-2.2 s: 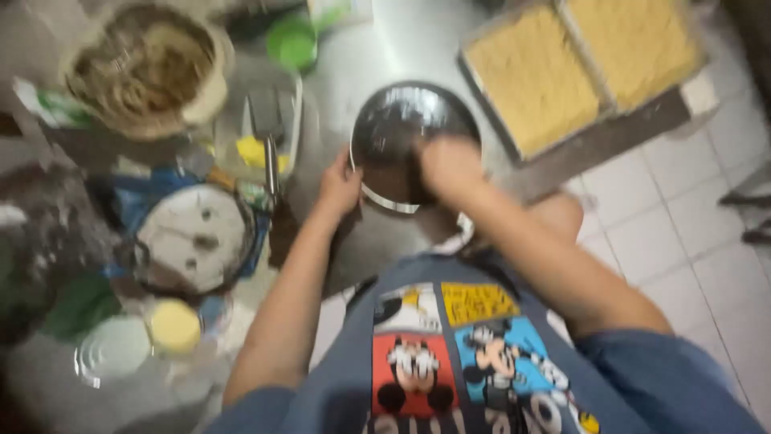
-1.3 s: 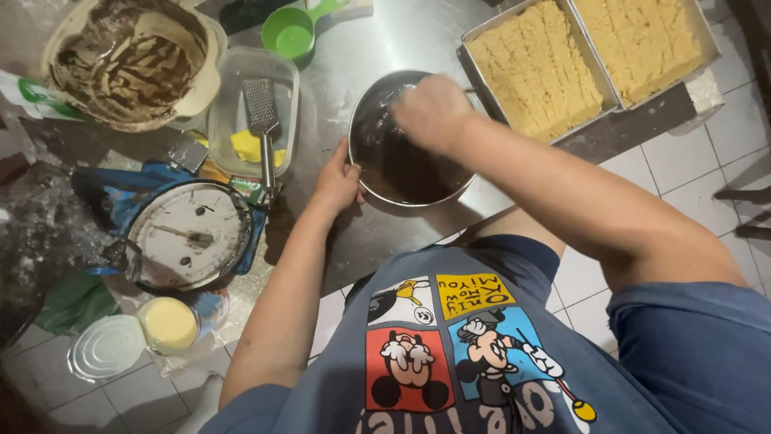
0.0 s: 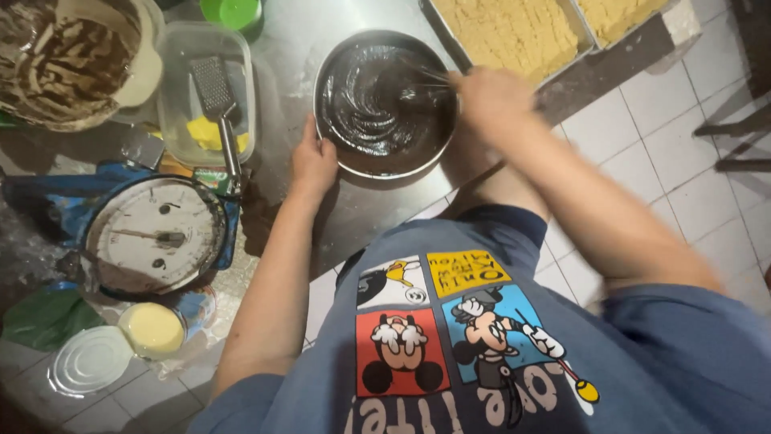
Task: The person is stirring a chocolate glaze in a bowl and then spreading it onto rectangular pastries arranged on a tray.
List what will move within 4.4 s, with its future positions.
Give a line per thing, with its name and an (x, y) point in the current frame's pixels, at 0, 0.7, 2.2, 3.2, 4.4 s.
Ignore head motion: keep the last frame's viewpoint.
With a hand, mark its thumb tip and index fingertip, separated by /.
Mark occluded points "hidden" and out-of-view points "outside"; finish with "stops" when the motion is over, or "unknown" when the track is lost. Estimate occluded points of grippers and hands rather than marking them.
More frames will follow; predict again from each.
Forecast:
round metal bowl of chocolate glaze: (387, 105) (396, 111) (409, 114) (408, 101) (405, 108)
wire whisk: (431, 82) (403, 106) (403, 98) (452, 82) (398, 108)
left hand: (325, 141)/(312, 115) (333, 147)/(322, 123) (343, 143)/(335, 115) (327, 123)/(313, 103) (359, 158)/(343, 135)
right hand: (467, 95)/(464, 93) (415, 124)/(407, 117) (429, 101)/(425, 98) (503, 97)/(466, 71) (401, 130)/(404, 126)

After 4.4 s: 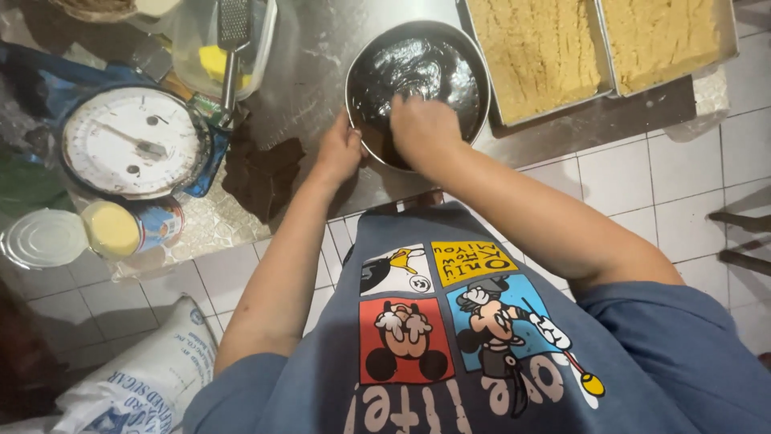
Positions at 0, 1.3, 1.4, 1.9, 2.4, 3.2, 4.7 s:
wire whisk: (405, 93) (442, 66) (417, 82) (440, 82) (471, 88) (468, 102) (468, 78)
left hand: (358, 131)/(351, 105) (356, 134)/(363, 110) (357, 133)/(365, 112) (360, 133)/(349, 110) (356, 130)/(347, 108) (353, 128)/(348, 108) (340, 92)/(334, 74)
right hand: (401, 114)/(407, 113) (467, 84)/(460, 84) (440, 102)/(430, 96) (468, 93)/(462, 96) (500, 110)/(499, 105) (494, 121)/(488, 119) (498, 108)/(487, 91)

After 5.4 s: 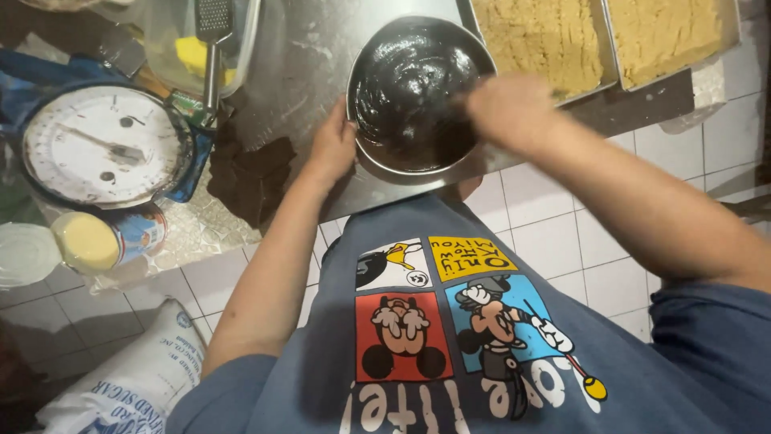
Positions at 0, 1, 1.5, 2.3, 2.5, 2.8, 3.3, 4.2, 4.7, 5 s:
round metal bowl of chocolate glaze: (420, 95) (412, 89) (411, 87) (391, 75) (392, 76) (384, 91) (383, 91) (408, 94) stops
wire whisk: (453, 105) (404, 132) (408, 103) (459, 64) (408, 86) (407, 122) (390, 114) (443, 97) (378, 104) (471, 93)
left hand: (351, 122)/(345, 93) (332, 98)/(344, 72) (335, 98)/(334, 68) (334, 121)/(313, 88) (370, 142)/(363, 142) (317, 121)/(299, 88) (316, 97)/(311, 93) (330, 112)/(336, 80) (331, 105)/(331, 80) (332, 107)/(337, 72)
right hand: (485, 120)/(512, 126) (440, 155)/(410, 132) (430, 129)/(409, 106) (493, 103)/(481, 85) (428, 115)/(411, 95) (448, 147)/(410, 123) (428, 138)/(400, 115) (482, 127)/(482, 117) (393, 128)/(393, 139) (515, 101)/(516, 113)

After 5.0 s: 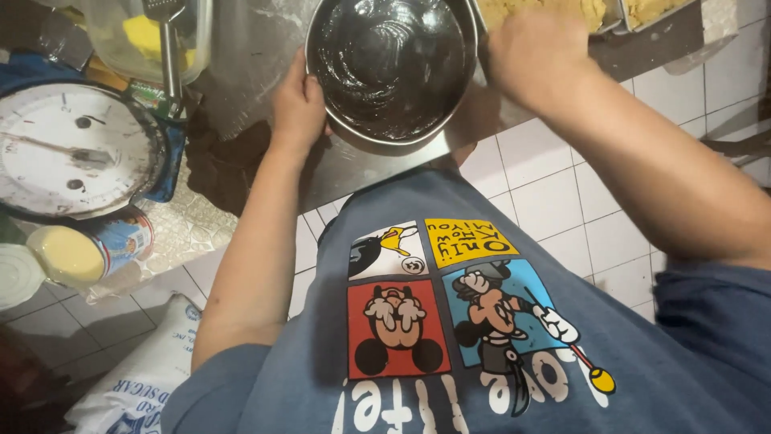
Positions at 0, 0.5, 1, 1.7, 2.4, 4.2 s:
wire whisk: (460, 48) (423, 99) (389, 95) (449, 82) (430, 36) (443, 35)
right hand: (510, 53)/(511, 66) (459, 118)/(436, 106) (425, 113)/(409, 103) (471, 112)/(495, 78) (461, 58)/(452, 55) (475, 42)/(472, 45)

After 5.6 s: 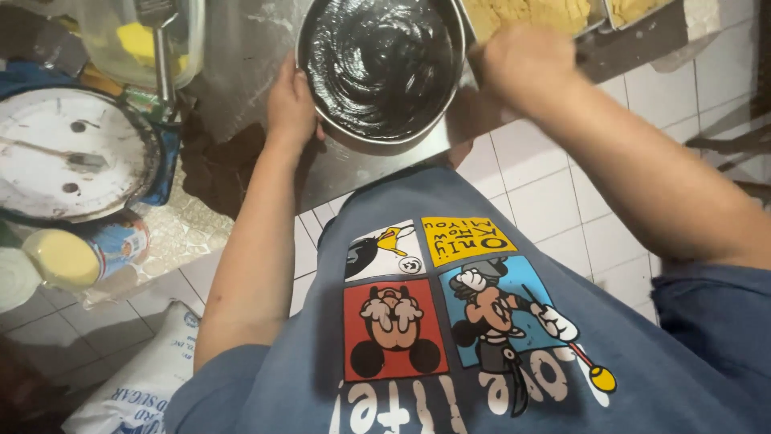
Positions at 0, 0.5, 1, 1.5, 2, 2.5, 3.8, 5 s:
round metal bowl of chocolate glaze: (379, 61) (382, 64) (378, 49) (376, 49) (379, 50) (378, 48) (389, 57) (349, 25)
wire whisk: (452, 55) (442, 74) (377, 86) (381, 65) (383, 76) (434, 62) (434, 61) (408, 23)
left hand: (299, 75)/(294, 48) (302, 76)/(304, 48) (298, 73)/(295, 45) (296, 74)/(293, 46) (297, 73)/(295, 45) (295, 75)/(296, 47) (327, 133)/(308, 125) (263, 197)/(259, 189)
right hand: (474, 86)/(474, 72) (474, 80)/(467, 75) (419, 99)/(410, 95) (424, 88)/(410, 74) (435, 97)/(407, 72) (490, 103)/(461, 66) (483, 75)/(458, 64) (434, 41)/(432, 29)

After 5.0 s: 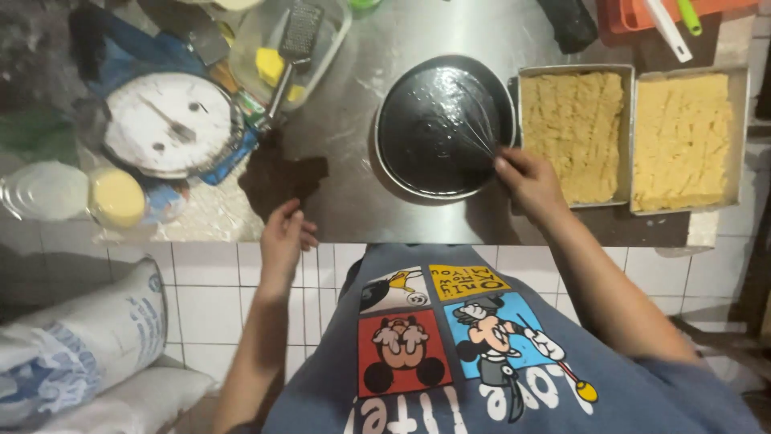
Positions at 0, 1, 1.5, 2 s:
round metal bowl of chocolate glaze: (445, 128) (445, 128) (446, 140) (446, 152)
left hand: (299, 213)/(297, 203) (359, 180)/(347, 178) (353, 173)/(348, 185) (324, 152)/(333, 145)

